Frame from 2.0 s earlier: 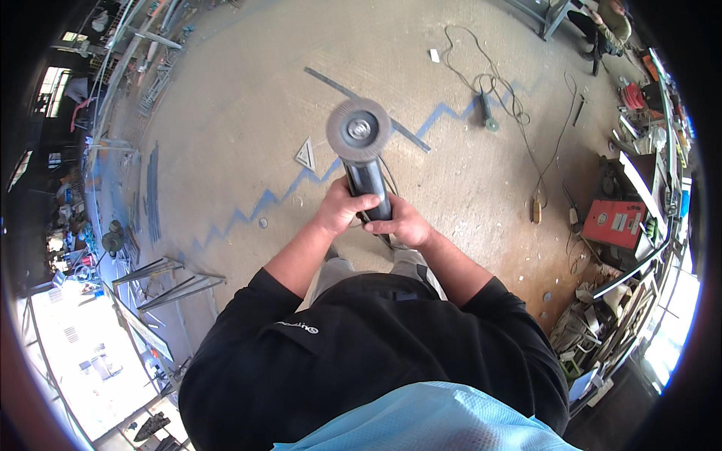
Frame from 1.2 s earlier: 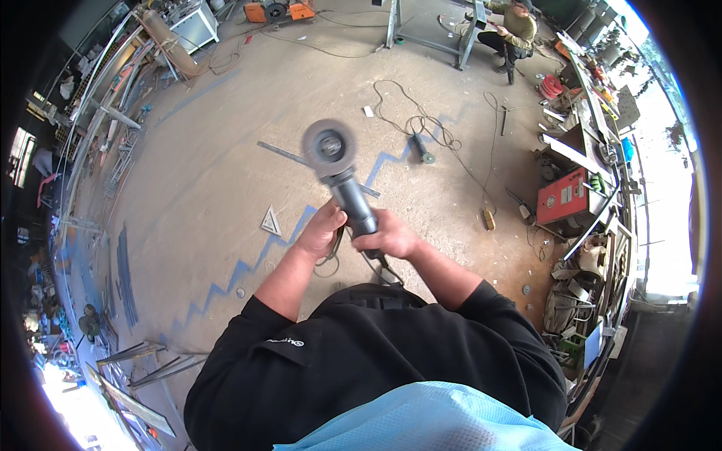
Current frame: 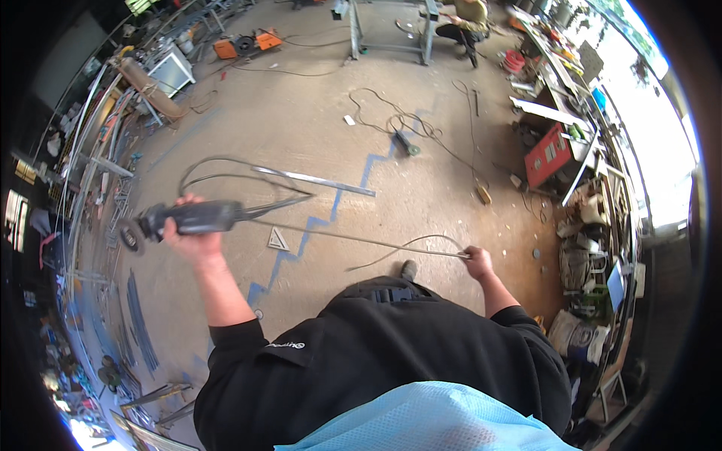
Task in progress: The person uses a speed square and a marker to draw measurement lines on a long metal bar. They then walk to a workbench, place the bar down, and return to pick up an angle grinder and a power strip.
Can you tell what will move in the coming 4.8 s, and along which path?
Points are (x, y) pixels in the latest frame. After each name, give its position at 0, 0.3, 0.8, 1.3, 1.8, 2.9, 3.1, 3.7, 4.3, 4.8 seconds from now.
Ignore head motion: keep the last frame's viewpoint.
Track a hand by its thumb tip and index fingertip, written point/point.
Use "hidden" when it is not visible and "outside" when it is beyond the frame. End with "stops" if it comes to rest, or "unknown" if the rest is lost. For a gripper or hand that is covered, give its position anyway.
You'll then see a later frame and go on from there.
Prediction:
black angle grinder with cord: (184, 220) (161, 251) (349, 229) (411, 187) (390, 150) (439, 210) stops
yellow power strip: (483, 194) (483, 194) (483, 194) (483, 194) (483, 194) (483, 194) (483, 194) (469, 203) (466, 212) (470, 218)
left hand: (168, 225)/(178, 204) (146, 251)/(152, 238) (337, 223)/(352, 215) (408, 178)/(417, 177) (387, 143)/(396, 147) (436, 205)/(438, 210) (442, 213)/(442, 219) stops
right hand: (457, 255)/(463, 255) (503, 282)/(507, 290) (460, 229)/(451, 234) (474, 233)/(478, 235) (489, 222)/(493, 234) (490, 209)/(493, 214) (484, 212)/(488, 213) (462, 217)/(465, 217) (464, 212)/(466, 215) (469, 218)/(472, 222)

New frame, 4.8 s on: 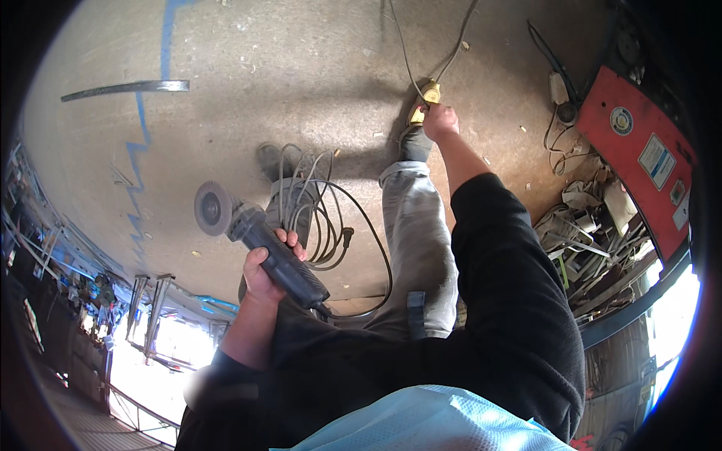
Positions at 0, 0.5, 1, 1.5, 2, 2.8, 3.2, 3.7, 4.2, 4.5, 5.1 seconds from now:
black angle grinder with cord: (264, 245) (261, 234) (257, 236) (210, 273) (195, 331) (203, 362) (196, 355) (138, 323) (87, 313) (57, 291) (48, 274)
yellow power strip: (424, 104) (424, 105) (406, 108) (349, 279) (199, 350) (86, 309) (60, 264) (41, 216) (31, 221) (25, 223) (33, 233)
black plug and cord of the green grinder: (428, 105) (379, 56) stops
left hand: (259, 253)/(280, 238) (256, 239)/(278, 226) (252, 244)/(273, 230) (207, 275)/(219, 260) (186, 331)/(193, 321) (197, 362)/(200, 358) (190, 353)/(192, 351) (134, 323)/(137, 319) (81, 297)/(83, 287) (49, 260)/(52, 252) (46, 256)/(49, 249)
right hand: (420, 108)/(426, 111) (420, 94)/(443, 90) (397, 105)/(417, 98) (339, 288)/(351, 245) (193, 357)/(181, 323) (89, 318)/(80, 294) (56, 267)/(60, 258) (36, 216)/(41, 211) (30, 222)/(34, 220) (24, 224)/(27, 222) (32, 236)/(37, 234)

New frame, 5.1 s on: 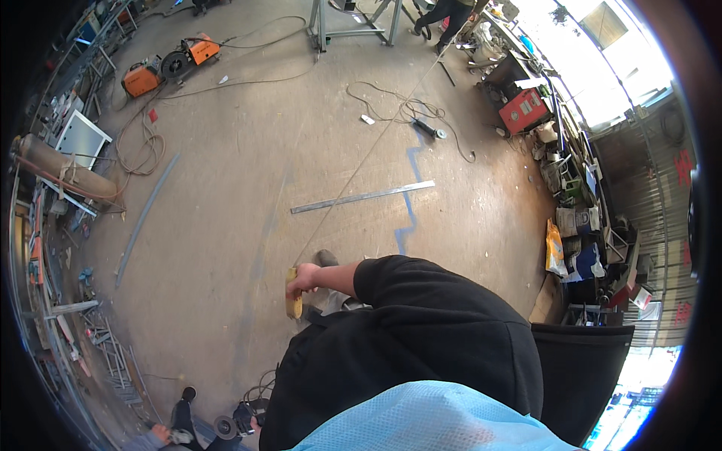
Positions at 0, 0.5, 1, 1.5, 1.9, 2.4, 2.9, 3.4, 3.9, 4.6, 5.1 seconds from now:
black angle grinder with cord: (239, 422) outside (315, 441) (280, 448) outside outside (152, 427) (152, 423) (156, 410) (153, 406) (164, 409)
yellow power strip: (293, 292) (293, 340) (292, 370) (234, 404) (200, 414) (164, 402) (160, 372) (173, 361) (164, 344) stops
left hand: (245, 387)/(253, 378) (272, 430)/(280, 421) (313, 439)/(315, 434) (279, 446)/(278, 441) outside outside (151, 426)/(155, 422) (153, 423)/(156, 418) (155, 410)/(160, 404) (153, 406)/(155, 400) (164, 407)/(166, 403)
right hand: (289, 296)/(300, 295) (291, 346)/(300, 335) (294, 371)/(301, 361) (231, 405)/(236, 398) (198, 414)/(205, 409) (162, 404)/(169, 399) (160, 372)/(167, 373) (176, 356)/(183, 358) (183, 353)/(191, 356) (175, 386)/(177, 388) (183, 341)/(186, 340)

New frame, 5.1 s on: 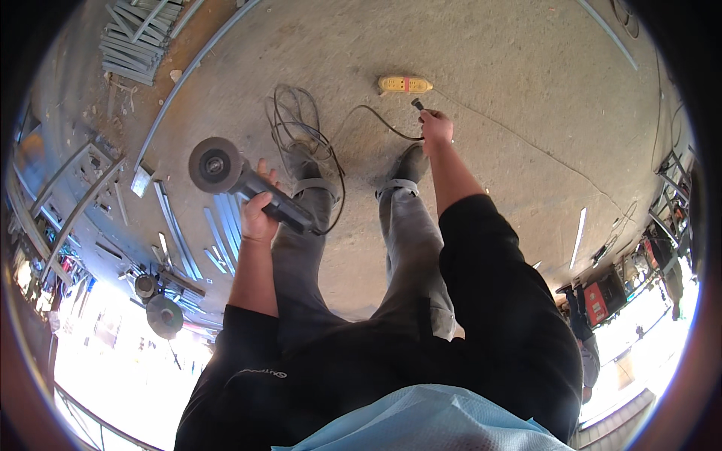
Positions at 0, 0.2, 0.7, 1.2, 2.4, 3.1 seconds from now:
black angle grinder with cord: (250, 187) (236, 185) (235, 173) (239, 168) (310, 183) hidden
left hand: (265, 193)/(265, 173) (249, 187)/(252, 169) (242, 177)/(248, 165) (247, 170)/(253, 159) (353, 285)/(290, 224) (143, 393)/(65, 327)
right hand: (418, 111)/(419, 111) (421, 102)/(425, 102) (413, 98)/(418, 98) (410, 89)/(418, 89) (263, 258)/(265, 205) unknown

